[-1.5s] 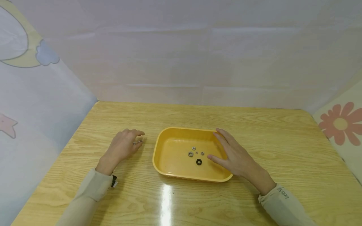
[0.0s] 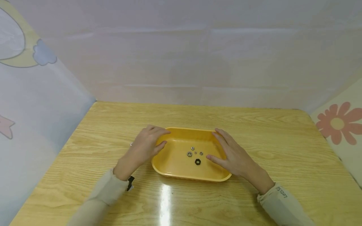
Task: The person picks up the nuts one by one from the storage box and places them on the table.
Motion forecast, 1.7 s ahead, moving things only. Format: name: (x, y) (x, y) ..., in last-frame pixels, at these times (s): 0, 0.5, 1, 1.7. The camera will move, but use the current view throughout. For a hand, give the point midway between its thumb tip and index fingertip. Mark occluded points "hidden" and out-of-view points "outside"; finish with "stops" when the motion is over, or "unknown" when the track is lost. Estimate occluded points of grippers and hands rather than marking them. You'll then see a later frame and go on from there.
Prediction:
left hand: (172, 139) (183, 144) (189, 146) (195, 148)

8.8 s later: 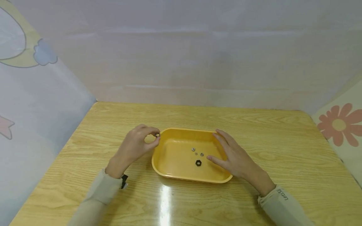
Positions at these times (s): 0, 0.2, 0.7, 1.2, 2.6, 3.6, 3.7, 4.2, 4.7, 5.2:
large silver hex nut: (157, 135) (155, 134) (149, 134) (143, 134) (128, 135) (122, 138) (121, 138) (119, 140) (119, 142) (119, 145)
left hand: (163, 137) (160, 136) (153, 136) (147, 136) (132, 136) (126, 139) (126, 140) (124, 141) (124, 143) (124, 147)

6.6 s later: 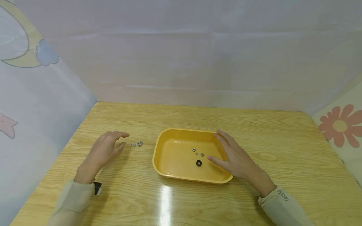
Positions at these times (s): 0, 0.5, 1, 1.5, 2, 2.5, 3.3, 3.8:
left hand: (129, 140) (136, 138) (143, 138) (150, 138) (156, 139) (162, 138) (173, 140) (179, 141)

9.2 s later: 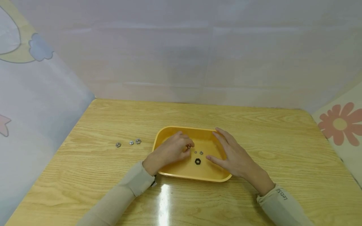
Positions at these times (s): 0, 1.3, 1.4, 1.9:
small silver hex nut: (189, 146) (185, 143) (184, 142) (177, 138)
left hand: (195, 150) (191, 145) (190, 144) (182, 140)

